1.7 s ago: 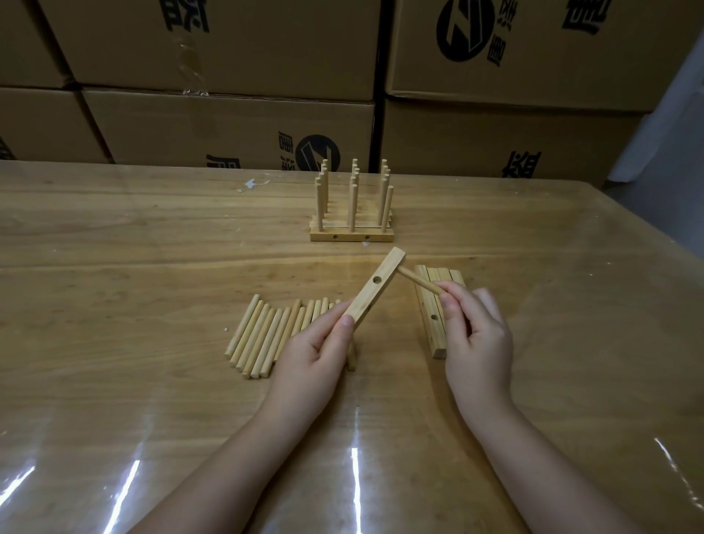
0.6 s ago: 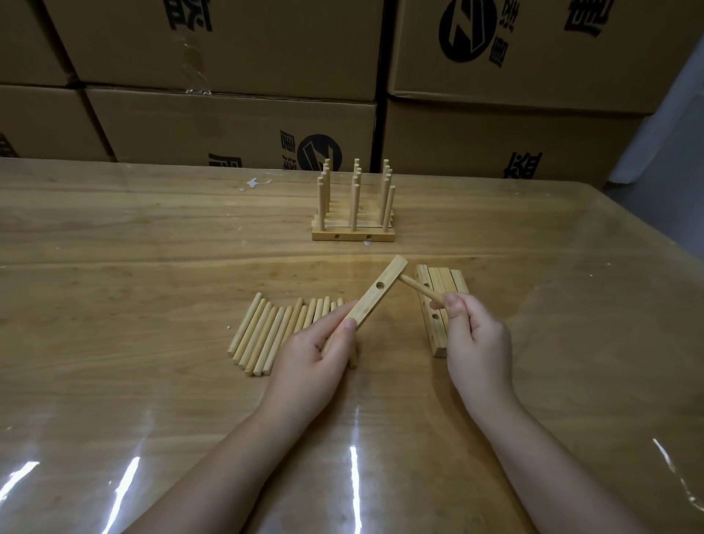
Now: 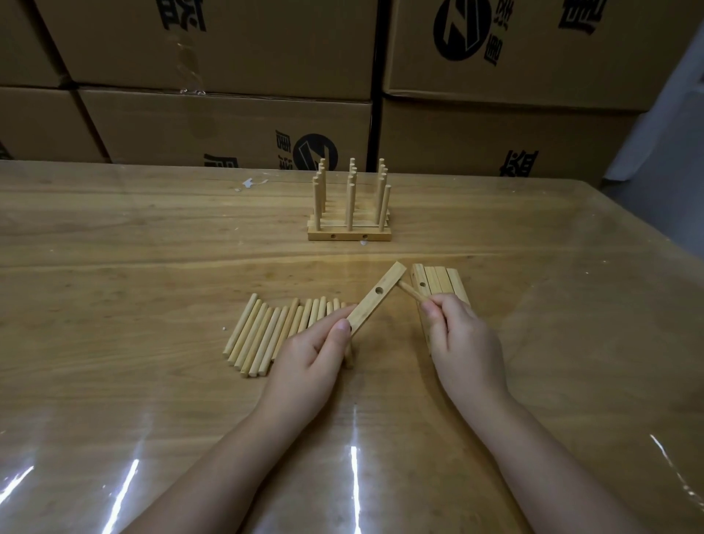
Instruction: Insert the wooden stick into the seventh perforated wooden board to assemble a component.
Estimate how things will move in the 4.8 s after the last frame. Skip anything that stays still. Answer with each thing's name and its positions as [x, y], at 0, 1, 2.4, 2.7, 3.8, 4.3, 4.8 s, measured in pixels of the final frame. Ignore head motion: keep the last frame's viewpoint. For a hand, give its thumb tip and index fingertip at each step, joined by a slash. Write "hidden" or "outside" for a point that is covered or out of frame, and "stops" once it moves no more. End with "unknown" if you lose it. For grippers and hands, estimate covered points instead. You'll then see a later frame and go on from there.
perforated wooden board: [368, 304] [373, 303] [385, 312] [383, 311] [330, 294] [323, 292] [332, 296]
round wooden stick: [421, 296] [424, 295] [429, 296] [427, 292] [348, 217] [336, 216] [355, 220]
round wooden stick: hidden hidden hidden hidden [361, 328] [375, 326] [410, 286]
left hand: [347, 319]/[379, 305] [352, 332]/[368, 300] [363, 338]/[375, 306] [363, 333]/[376, 307] [313, 297]/[358, 305] [307, 294]/[349, 300] [315, 296]/[358, 305]
right hand: [428, 304]/[426, 307] [436, 299]/[429, 327] [426, 295]/[418, 322] [425, 293]/[407, 307] [361, 363]/[354, 355] [368, 352]/[382, 345] [397, 321]/[387, 297]

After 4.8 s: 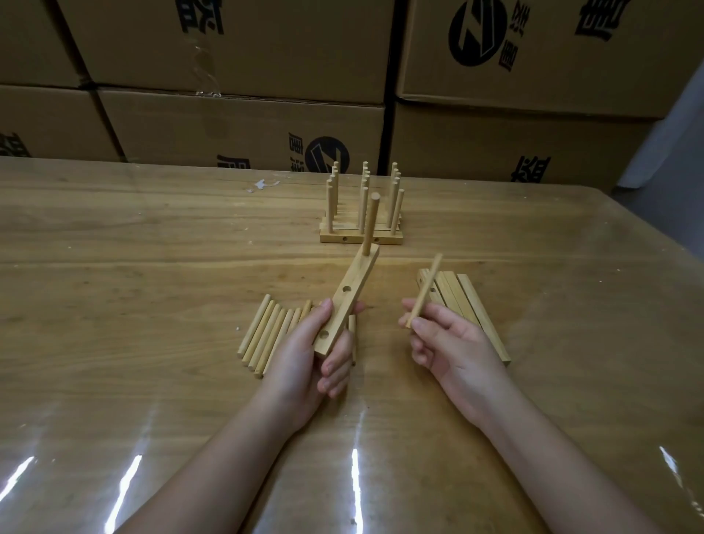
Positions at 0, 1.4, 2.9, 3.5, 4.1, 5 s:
perforated wooden board: [347, 299] [368, 304] [375, 307] [377, 311] [379, 311] [372, 305]
round wooden stick: [371, 225] [424, 255] [432, 272] [437, 278] stops
round wooden stick: [425, 291] [409, 325] [409, 317] [412, 320] stops
left hand: [330, 299]/[372, 308] [369, 318]/[376, 344] [386, 346]/[370, 308] [388, 350]/[376, 318] [388, 349]/[375, 316] [377, 335]/[379, 311]
right hand: [411, 326]/[401, 302] [401, 326]/[399, 317] [421, 321]/[414, 307] [419, 320]/[414, 311] [423, 319]/[413, 313] [430, 310]/[426, 289]

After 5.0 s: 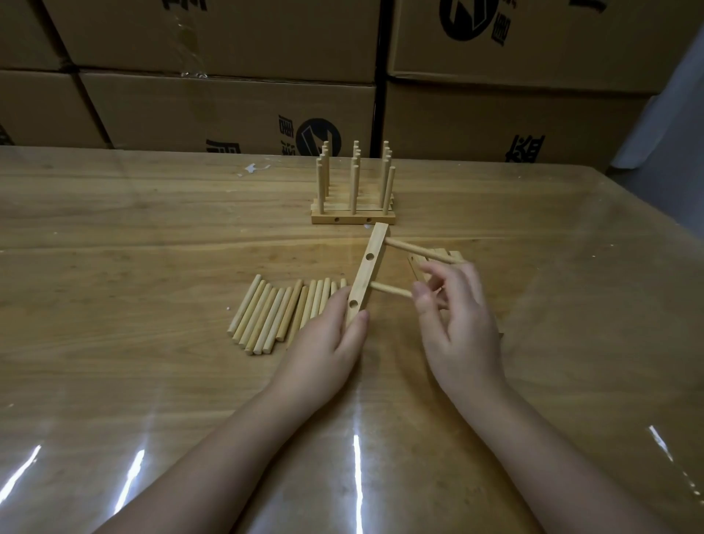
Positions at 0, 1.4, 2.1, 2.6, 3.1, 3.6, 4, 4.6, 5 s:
perforated wooden board: [363, 280] [373, 294] [374, 297] [376, 296] [329, 272] [334, 274] [327, 265] [309, 249] [307, 251]
round wooden stick: [425, 252] [436, 270] [436, 271] [440, 267] [341, 192] [365, 189] [360, 200] [317, 169] [298, 167]
round wooden stick: [406, 294] [422, 309] [423, 313] [424, 310] [328, 230] [347, 238] [361, 236] [347, 217] [341, 216]
round wooden stick: [344, 299] [344, 299] [344, 299] [344, 299] [344, 299] [384, 303] [369, 311] [389, 284] [384, 288]
left hand: [368, 309]/[370, 287] [375, 321]/[395, 291] [374, 321]/[388, 292] [375, 320]/[386, 291] [314, 274]/[325, 329] [320, 271]/[331, 331] [322, 277]/[348, 286] [327, 277]/[343, 265] [333, 278]/[345, 258]
right hand: [419, 280]/[416, 261] [466, 269]/[450, 264] [467, 269]/[450, 266] [465, 262]/[459, 248] [369, 335]/[355, 318] [363, 341]/[361, 324] [383, 324]/[385, 308] [422, 281]/[404, 291] [415, 286]/[393, 283]

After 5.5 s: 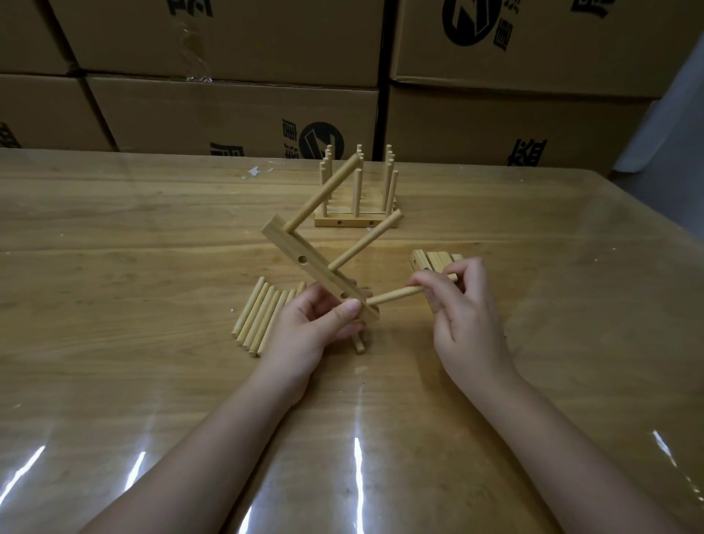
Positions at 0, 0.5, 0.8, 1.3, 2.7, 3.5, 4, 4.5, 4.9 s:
perforated wooden board: [322, 270] [336, 282] [334, 280] [336, 283] [342, 270] [337, 266] [358, 277] [362, 279] [369, 284]
round wooden stick: [323, 193] [352, 209] [347, 206] [355, 206] [378, 203] [364, 202] [406, 219] [417, 232] [436, 248]
round wooden stick: [365, 240] [388, 257] [382, 255] [385, 258] [390, 258] [381, 249] [407, 272] [413, 281] [420, 297]
round wooden stick: [410, 290] [416, 294] [414, 294] [414, 300] [403, 308] [405, 292] [419, 324] [416, 332] [410, 346]
left hand: [355, 304]/[358, 286] [366, 319]/[368, 297] [367, 318]/[368, 295] [364, 321]/[367, 299] [355, 309]/[366, 303] [352, 299]/[365, 297] [371, 308]/[380, 306] [358, 308]/[379, 307] [355, 305]/[383, 311]
right hand: [438, 290]/[414, 279] [448, 302]/[411, 285] [442, 302]/[409, 288] [441, 304]/[406, 292] [418, 303]/[412, 298] [448, 265]/[426, 261] [445, 270]/[432, 257] [477, 254]/[450, 260] [467, 257]/[466, 242]

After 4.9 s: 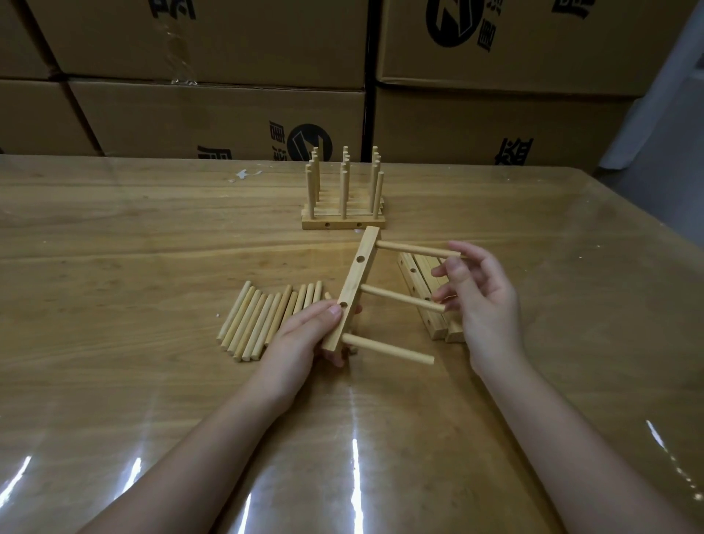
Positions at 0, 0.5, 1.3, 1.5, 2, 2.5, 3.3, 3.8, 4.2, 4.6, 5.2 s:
perforated wooden board: [353, 286] [356, 292] [359, 295] [361, 295] [318, 264] [302, 291] [349, 284] [347, 288] [345, 292] [341, 300] [336, 316]
round wooden stick: [419, 250] [428, 262] [426, 271] [428, 270] [347, 190] [258, 219] [292, 230] [295, 230] [301, 229] [293, 240] [278, 265]
round wooden stick: [404, 298] [401, 305] [406, 314] [409, 312] [359, 240] [319, 241] [349, 234] [350, 240] [354, 244] [349, 253] [338, 271]
round wooden stick: [388, 349] [374, 353] [382, 360] [386, 359] [373, 293] [373, 259] [398, 235] [397, 245] [401, 255] [397, 261] [389, 271]
left hand: [339, 308]/[367, 313] [331, 299]/[360, 325] [343, 310]/[364, 286] [344, 308]/[367, 290] [328, 290]/[354, 288] [346, 309]/[354, 291] [320, 286]/[326, 286] [323, 289]/[330, 287] [323, 290]/[328, 286] [317, 284]/[307, 256] [303, 276]/[320, 284]
right hand: [450, 258]/[448, 244] [439, 271]/[436, 279] [439, 270]/[430, 265] [441, 267]/[434, 255] [392, 296]/[379, 299] [369, 317]/[369, 296] [419, 284]/[413, 271] [409, 297]/[407, 280] [404, 307]/[400, 296] [406, 310]/[403, 298] [403, 319]/[395, 303]

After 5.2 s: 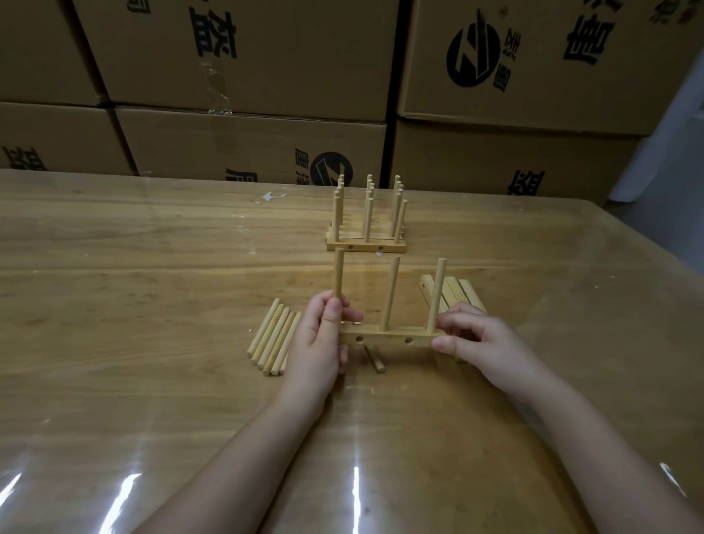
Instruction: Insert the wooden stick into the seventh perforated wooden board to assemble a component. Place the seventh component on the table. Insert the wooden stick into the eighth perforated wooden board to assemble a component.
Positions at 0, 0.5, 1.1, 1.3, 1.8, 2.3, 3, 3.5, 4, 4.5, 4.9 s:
perforated wooden board: [384, 335] [386, 331] [380, 313] [373, 292] [371, 252] [367, 249] [372, 252] stops
round wooden stick: [338, 286] [340, 284] [340, 268] [338, 250] [342, 222] stops
round wooden stick: [389, 294] [391, 290] [384, 273] [376, 257] [376, 226] stops
round wooden stick: [436, 295] [438, 290] [425, 276] [415, 261] [407, 227] stops
perforated wooden board: [472, 295] [472, 295] [472, 295] [472, 295] [472, 295] [472, 295] [472, 295] [482, 314] [498, 301] [393, 339] [348, 304]
left hand: [339, 297]/[355, 304] [338, 295]/[360, 304] [353, 315]/[359, 316] [362, 320]/[369, 322] [364, 326]/[373, 327] [363, 327]/[373, 327] [362, 328]/[372, 324] [365, 327]/[375, 325] [364, 328]/[376, 327] [388, 330]/[398, 335] [346, 298]/[356, 300]
right hand: [429, 341]/[420, 325] [430, 336]/[423, 320] [425, 312]/[426, 295] [410, 295]/[415, 285] [404, 256]/[410, 252] [399, 252]/[404, 243] [491, 296]/[483, 293] [472, 319]/[490, 293] [515, 308]/[504, 291] [403, 347]/[394, 327] [405, 337]/[389, 322]

